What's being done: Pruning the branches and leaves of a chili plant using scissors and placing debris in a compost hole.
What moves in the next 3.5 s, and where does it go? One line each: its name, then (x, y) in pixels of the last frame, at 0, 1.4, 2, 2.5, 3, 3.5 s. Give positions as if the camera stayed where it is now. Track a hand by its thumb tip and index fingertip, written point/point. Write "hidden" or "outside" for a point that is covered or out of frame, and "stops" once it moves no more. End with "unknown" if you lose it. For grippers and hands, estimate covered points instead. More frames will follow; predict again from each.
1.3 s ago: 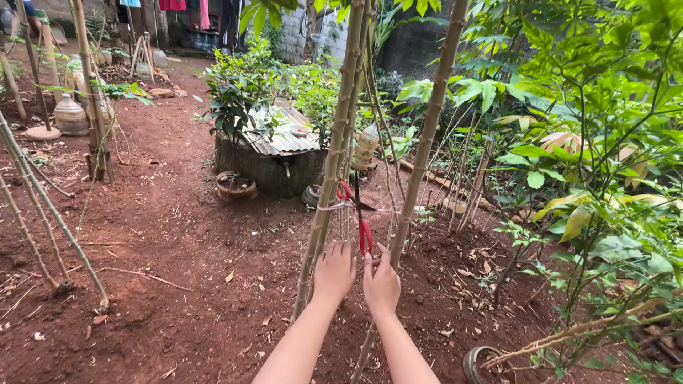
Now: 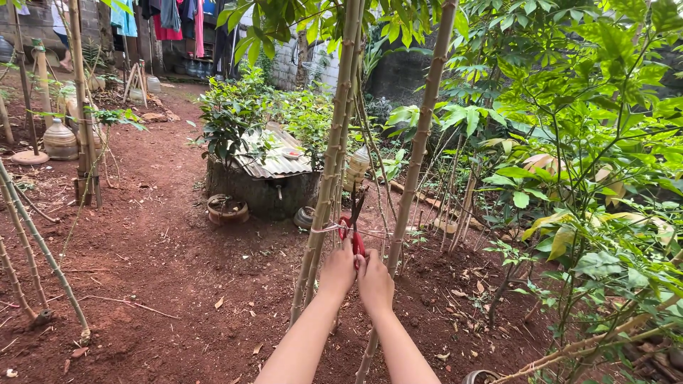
red-handled scissors: (353, 224) (379, 227) (383, 283) (361, 357) (362, 371) (359, 378)
left hand: (355, 254)/(348, 245) (367, 257)/(368, 238) (371, 310)/(367, 297) outside/(349, 381) outside/(321, 373) outside/(339, 383)
right hand: (362, 255)/(366, 257) (385, 260)/(389, 258) (394, 315)/(394, 315) outside/(380, 381) outside outside

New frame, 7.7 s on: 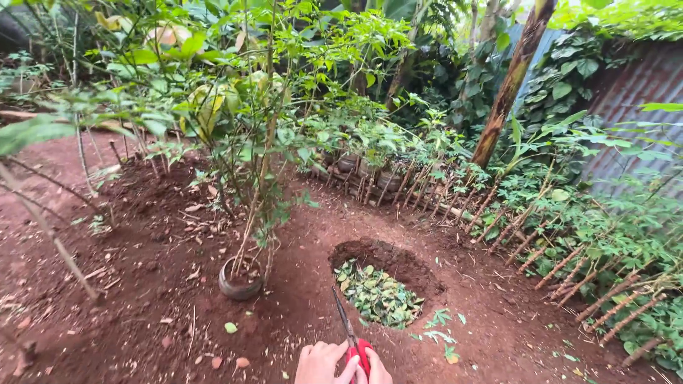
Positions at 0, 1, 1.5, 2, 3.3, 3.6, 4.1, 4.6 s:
red-handled scissors: (353, 342) (302, 270) (320, 211) (308, 208) (342, 147) (340, 149) (340, 157) (340, 162)
left hand: (355, 363)/(347, 344) (294, 284)/(289, 267) (319, 223)/(311, 210) (310, 219)/(301, 210) (295, 141)/(300, 133) (294, 148)/(299, 140) (301, 163)/(306, 157) (303, 167)/(308, 159)
right hand: (359, 362)/(366, 347) (303, 293)/(318, 278) (323, 229)/(335, 215) (313, 227)/(321, 214) (343, 158)/(361, 152) (340, 161)/(356, 156) (341, 170)/(357, 164) (341, 173)/(356, 165)

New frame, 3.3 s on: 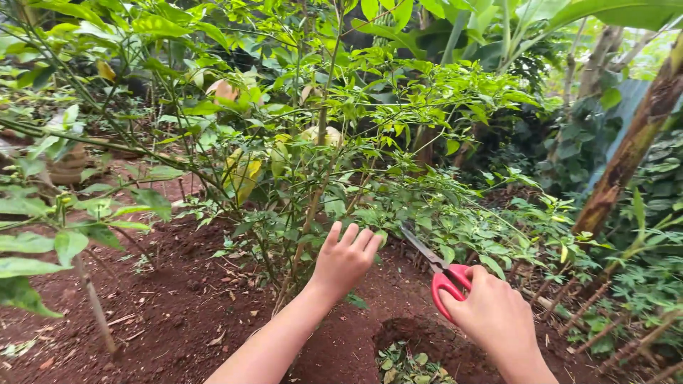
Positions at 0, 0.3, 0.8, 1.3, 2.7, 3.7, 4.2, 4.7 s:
red-handled scissors: (440, 268) (434, 268) (434, 279) (433, 288) (439, 285) (461, 274) (448, 255) (439, 252)
left hand: (368, 246)/(376, 235) (365, 256)/(373, 245) (372, 276)/(381, 268) (375, 283)/(383, 272) (391, 229)/(386, 222) (368, 243)/(377, 233) (369, 243)/(378, 236) (387, 234)/(385, 226)
right hand: (442, 289)/(468, 278) (435, 292)/(459, 281) (434, 303)/(459, 292) (434, 310)/(458, 295) (444, 310)/(463, 296) (460, 290)/(483, 281) (447, 273)/(475, 270) (438, 268)/(464, 261)

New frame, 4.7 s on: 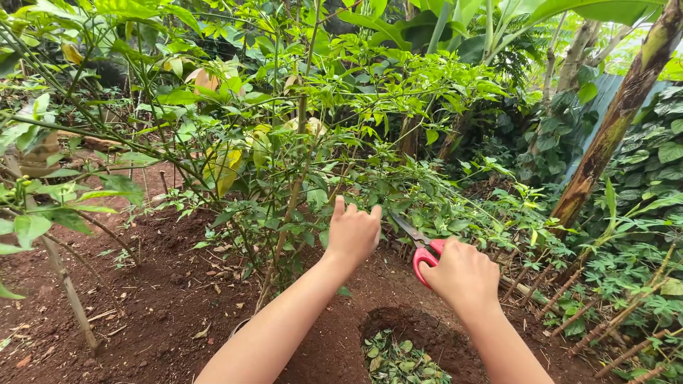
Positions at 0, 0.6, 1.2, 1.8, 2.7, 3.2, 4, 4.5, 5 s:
red-handled scissors: (423, 243) (421, 243) (416, 243) (412, 239) (410, 237) (412, 235) (412, 233) (412, 233) (395, 243)
left hand: (372, 225)/(369, 217) (387, 212)/(385, 208) (380, 205)/(377, 203) (376, 202)/(371, 201) (375, 207)/(371, 207) (376, 204)/(372, 205) (378, 204)/(370, 207) (377, 201)/(371, 201) (345, 228)/(344, 227)
right hand: (421, 258)/(448, 252) (422, 259)/(446, 252) (418, 261)/(438, 249) (419, 256)/(444, 252) (420, 255)/(439, 252) (420, 252)/(439, 248) (417, 254)/(439, 248) (421, 253)/(441, 251) (397, 266)/(418, 256)

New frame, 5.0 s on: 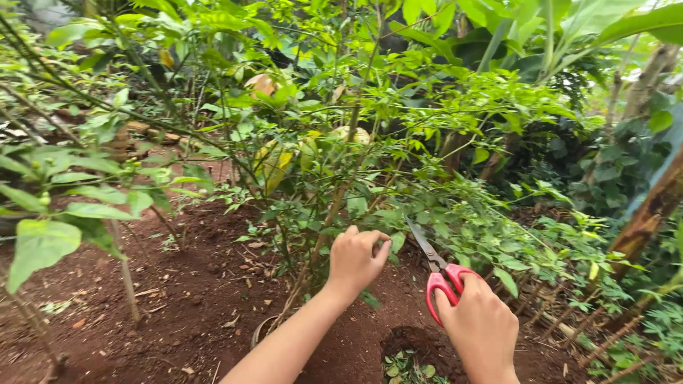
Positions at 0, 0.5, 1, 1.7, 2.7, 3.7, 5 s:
red-handled scissors: (438, 265) (401, 272) (360, 274) (289, 268) (245, 206) (217, 204) (203, 188)
left hand: (387, 242)/(386, 241) (363, 260)/(361, 257) (308, 265)/(305, 263) (221, 248)/(218, 244) (160, 236)/(152, 231) (160, 226)/(148, 221) (130, 227)/(121, 222)
right hand: (438, 288)/(460, 281) (401, 298)/(425, 283) (357, 299)/(381, 284) (287, 292)/(309, 278) (252, 229)/(269, 211) (225, 224)/(241, 205) (213, 205)/(226, 192)

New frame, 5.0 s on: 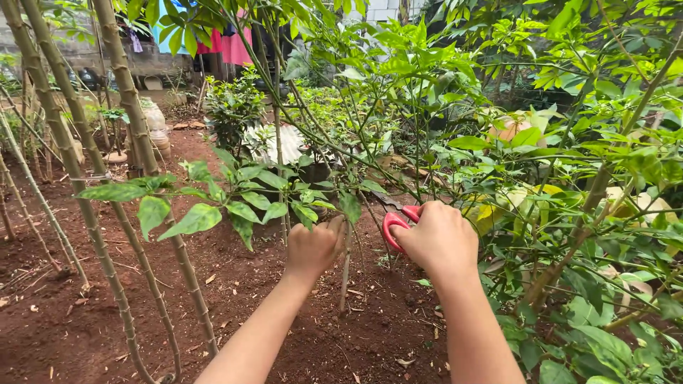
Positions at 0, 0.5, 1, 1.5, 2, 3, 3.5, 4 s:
red-handled scissors: (395, 209) (396, 222) (382, 221) (377, 221) (378, 220) (393, 233) (406, 235) (409, 238)
left hand: (341, 224)/(338, 219) (355, 219)/(345, 216) (351, 210)/(340, 208) (338, 205)/(328, 206) (330, 213)/(328, 210) (343, 206)/(330, 209) (364, 205)/(361, 206) (369, 202)/(376, 192)
right hand: (397, 226)/(415, 220) (400, 244)/(417, 239) (382, 240)/(406, 237) (379, 240)/(401, 238) (381, 240)/(403, 230) (395, 253)/(419, 245) (406, 256)/(429, 248) (413, 259)/(436, 251)

